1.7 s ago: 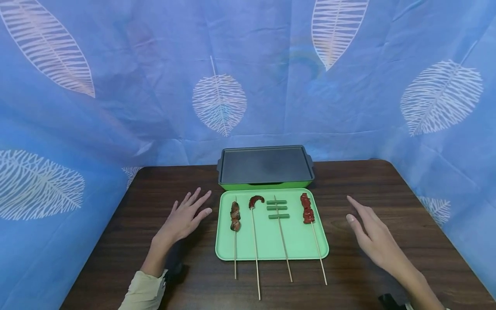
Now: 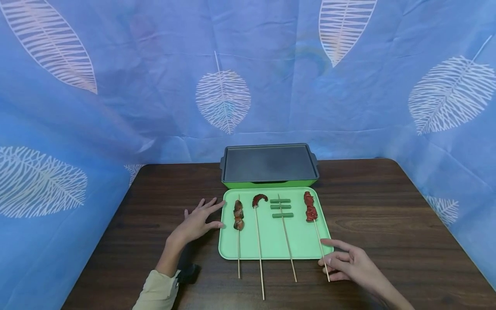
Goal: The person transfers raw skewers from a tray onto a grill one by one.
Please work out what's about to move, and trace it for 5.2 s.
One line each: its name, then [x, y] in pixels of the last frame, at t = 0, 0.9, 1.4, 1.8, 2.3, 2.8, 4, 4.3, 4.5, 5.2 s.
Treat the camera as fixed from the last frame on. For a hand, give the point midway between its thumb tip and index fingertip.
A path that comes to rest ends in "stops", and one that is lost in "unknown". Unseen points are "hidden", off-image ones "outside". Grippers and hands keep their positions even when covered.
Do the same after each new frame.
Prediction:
red meat skewer: [311, 210] [309, 206] [301, 194] [287, 179] [269, 162] [251, 155] [239, 161] stops
right hand: [330, 250] [325, 248] [316, 239] [300, 222] [280, 203] [262, 191] [244, 188] [244, 188] [246, 188] [267, 205]

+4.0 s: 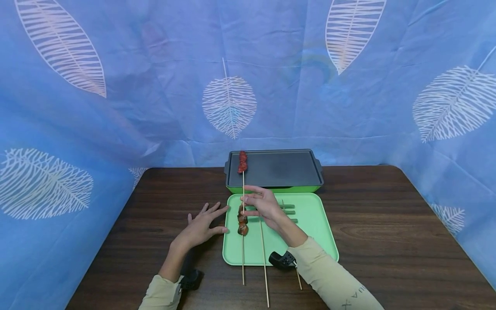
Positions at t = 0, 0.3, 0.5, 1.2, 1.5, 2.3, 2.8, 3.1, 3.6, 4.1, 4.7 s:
green bean skewer: [290, 213] [290, 213] [290, 213] [290, 213] [290, 213] [290, 213] [288, 220] [288, 217] [289, 205] [281, 190] [270, 170]
right hand: [249, 192] [249, 192] [250, 193] [272, 210] [289, 222] [295, 241] [294, 241] [296, 237] [296, 229] [288, 214] [277, 190]

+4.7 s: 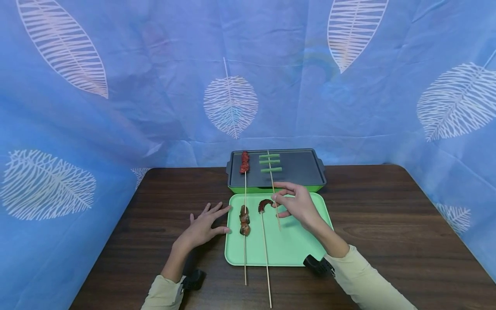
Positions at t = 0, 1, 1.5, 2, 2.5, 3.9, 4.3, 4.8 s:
curled octopus tentacle skewer: [262, 208] [262, 208] [262, 208] [262, 208] [262, 208] [262, 208] [266, 209] [278, 201]
right hand: [279, 190] [269, 183] [269, 183] [282, 185] [292, 212] [276, 241] [279, 244] [290, 243]

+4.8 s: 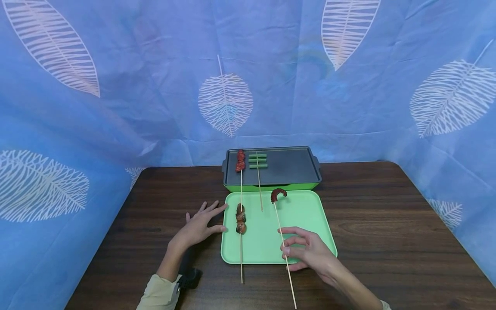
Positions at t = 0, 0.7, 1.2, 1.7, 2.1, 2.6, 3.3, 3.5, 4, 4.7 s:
curled octopus tentacle skewer: [274, 199] [281, 173] [276, 157] stops
right hand: [286, 240] [289, 213] [288, 194] [282, 185] [282, 186] [283, 187] [292, 190] [297, 194] [303, 215] [289, 240]

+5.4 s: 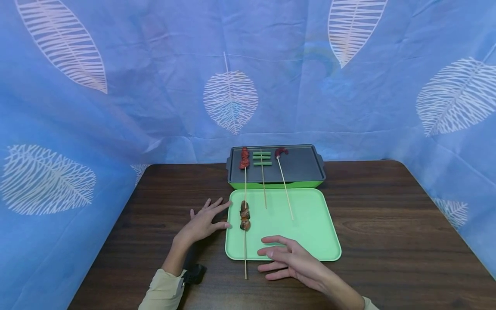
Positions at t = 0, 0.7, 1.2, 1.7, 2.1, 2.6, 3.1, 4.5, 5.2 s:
brown meat skewer: [245, 219] [245, 219] [248, 218] [254, 211] [258, 200] [268, 185] [283, 169] [303, 158] [300, 161]
right hand: [271, 246] [256, 245] [257, 247] [263, 246] [267, 237] [277, 221] [290, 203] [313, 183] [312, 185]

